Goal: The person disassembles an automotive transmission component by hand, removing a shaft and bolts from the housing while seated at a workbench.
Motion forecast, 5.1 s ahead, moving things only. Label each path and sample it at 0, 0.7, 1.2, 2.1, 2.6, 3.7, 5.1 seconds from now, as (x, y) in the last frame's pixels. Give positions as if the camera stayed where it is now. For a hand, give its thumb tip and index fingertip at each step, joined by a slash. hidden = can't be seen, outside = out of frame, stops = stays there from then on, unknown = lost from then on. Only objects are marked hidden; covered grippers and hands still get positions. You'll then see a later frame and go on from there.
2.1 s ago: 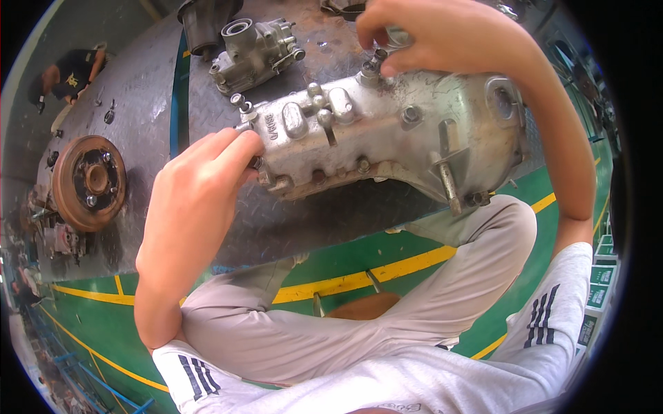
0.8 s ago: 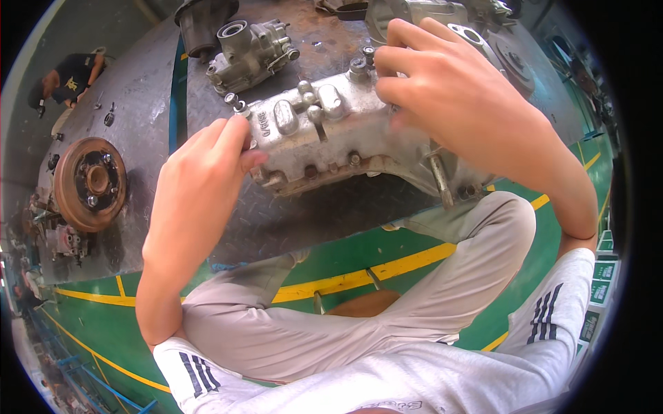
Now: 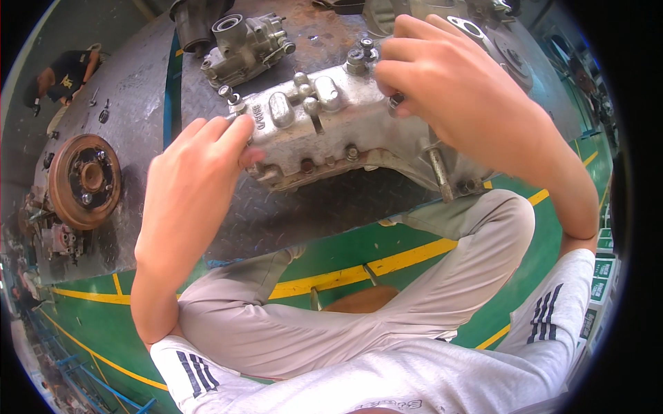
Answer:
left hand: (253, 156)/(234, 141) (248, 155)/(235, 142) (248, 157)/(240, 143) (263, 155)/(237, 142) (265, 153)/(247, 134) (249, 149)/(220, 143) (229, 162)/(231, 126)
right hand: (410, 105)/(404, 85) (403, 110)/(403, 82) (409, 110)/(407, 95) (410, 108)/(409, 95) (420, 115)/(420, 93) (416, 112)/(404, 93) (415, 105)/(414, 74)

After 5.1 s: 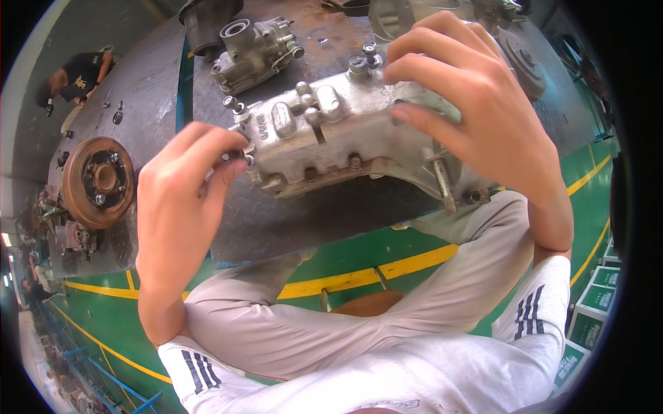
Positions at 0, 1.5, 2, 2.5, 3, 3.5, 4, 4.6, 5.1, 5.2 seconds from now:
left hand: (234, 166)/(235, 133) (358, 157)/(344, 87) (329, 162)/(312, 98) (332, 197)/(329, 101) (322, 153)/(336, 96) (379, 108)/(375, 62) (352, 90)/(330, 65) (285, 175)/(293, 154) (307, 160)/(318, 149) (312, 159)/(321, 142)
right hand: (410, 110)/(408, 79) (563, 140)/(544, 138) (556, 134)/(539, 137) (555, 133)/(541, 136) (561, 132)/(549, 136) (554, 131)/(545, 137) (530, 169)/(533, 158) (488, 186)/(494, 173) (486, 146)/(504, 113) (477, 166)/(499, 130)

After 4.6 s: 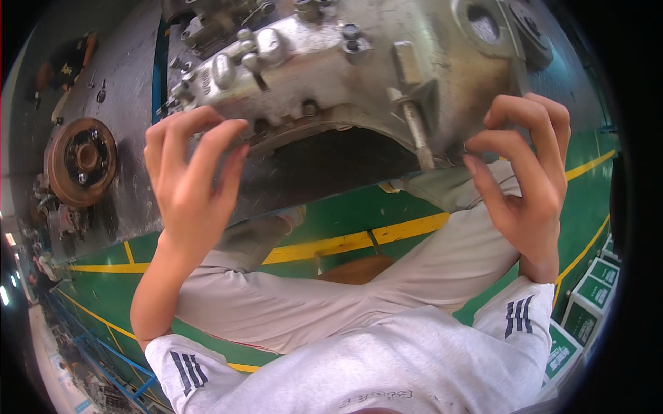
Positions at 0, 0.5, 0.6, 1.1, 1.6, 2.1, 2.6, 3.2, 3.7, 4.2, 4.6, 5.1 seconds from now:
silver transmission housing: (319, 67) (319, 67) (319, 67) (319, 67) (340, 66) (291, 36) (304, 39) (306, 46) stops
dark hex bolt: hidden hidden hidden hidden hidden (229, 72) (229, 72) (258, 94) (258, 100) (258, 112) (259, 108) (260, 105)
dark hex bolt: (310, 108) (310, 108) (310, 108) (310, 108) (310, 108) hidden hidden hidden (356, 69) (363, 75) stops
left hand: (235, 148)/(238, 125) (261, 129)/(271, 116) (266, 127)/(272, 108) (195, 80)/(197, 73) (198, 150)/(192, 117) (245, 222)/(223, 191) (338, 279)/(318, 220) (253, 104)/(257, 80) (256, 111)/(252, 98) (253, 125)/(247, 104) (245, 122)/(246, 99) (252, 120)/(250, 90)
right hand: (485, 165)/(492, 152) (484, 116)/(509, 76) (468, 141)/(501, 96) (402, 118)/(397, 103) (424, 108)/(408, 102) (403, 21)/(386, 20) outside (376, 65)/(373, 52) (379, 75)/(370, 62) (390, 84)/(376, 67) (393, 89)/(378, 66) (384, 79)/(379, 63)

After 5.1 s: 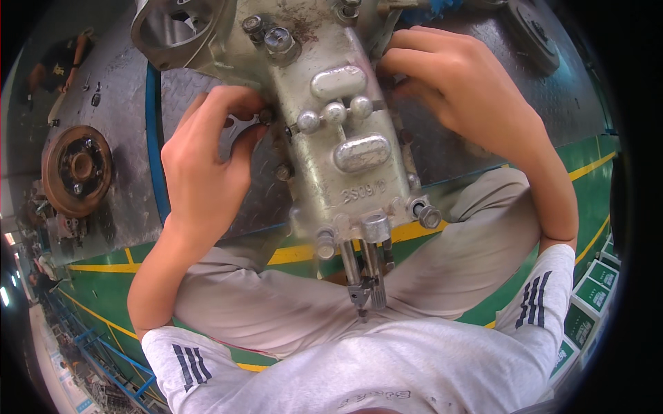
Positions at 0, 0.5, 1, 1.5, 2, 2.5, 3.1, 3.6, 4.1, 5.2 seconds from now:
left hand: (256, 131)/(254, 98) (251, 124)/(251, 94) (256, 127)/(253, 98) (257, 134)/(255, 101) (248, 130)/(248, 95) (253, 131)/(251, 95) (245, 130)/(237, 89) (252, 132)/(238, 88) (254, 133)/(242, 92) (265, 130)/(257, 86)
right hand: (402, 87)/(398, 69) (413, 91)/(403, 70) (421, 89)/(409, 63) (413, 94)/(399, 66) (409, 87)/(398, 70) (402, 92)/(400, 73) (402, 90)/(399, 71) (410, 86)/(402, 70) (409, 88)/(399, 64) (415, 88)/(400, 65)

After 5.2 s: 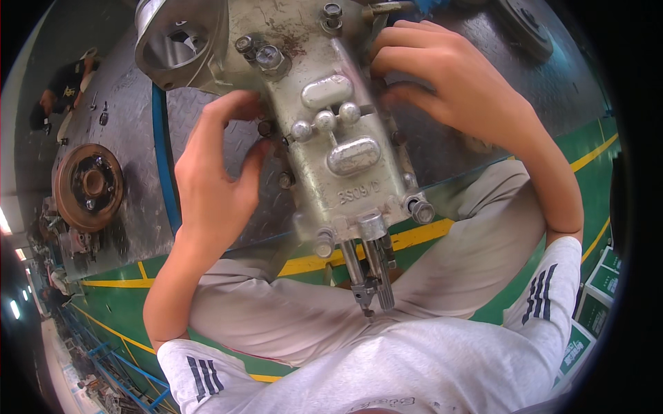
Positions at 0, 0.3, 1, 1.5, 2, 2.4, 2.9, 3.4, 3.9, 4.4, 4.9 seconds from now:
left hand: (265, 141)/(252, 99) (266, 142)/(253, 94) (253, 140)/(243, 95) (261, 140)/(249, 98) (263, 140)/(248, 103) (263, 138)/(249, 102) (260, 138)/(259, 109) (265, 147)/(257, 123) (259, 138)/(254, 116) (256, 140)/(240, 103) (253, 136)/(244, 105)
right hand: (403, 89)/(385, 68) (407, 92)/(392, 72) (410, 91)/(396, 72) (404, 93)/(386, 66) (402, 94)/(388, 65) (402, 95)/(385, 67) (408, 88)/(389, 67) (404, 96)/(377, 64) (404, 95)/(379, 64) (423, 104)/(403, 71) (423, 142)/(411, 121)

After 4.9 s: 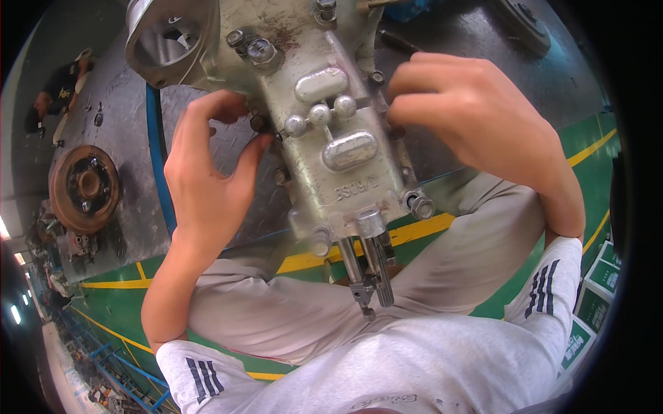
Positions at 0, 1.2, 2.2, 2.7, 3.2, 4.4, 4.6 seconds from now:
left hand: (247, 133)/(238, 101) (247, 133)/(238, 95) (246, 134)/(237, 95) (255, 137)/(244, 90) (252, 135)/(238, 97) (257, 129)/(237, 90) (252, 121)/(229, 87)

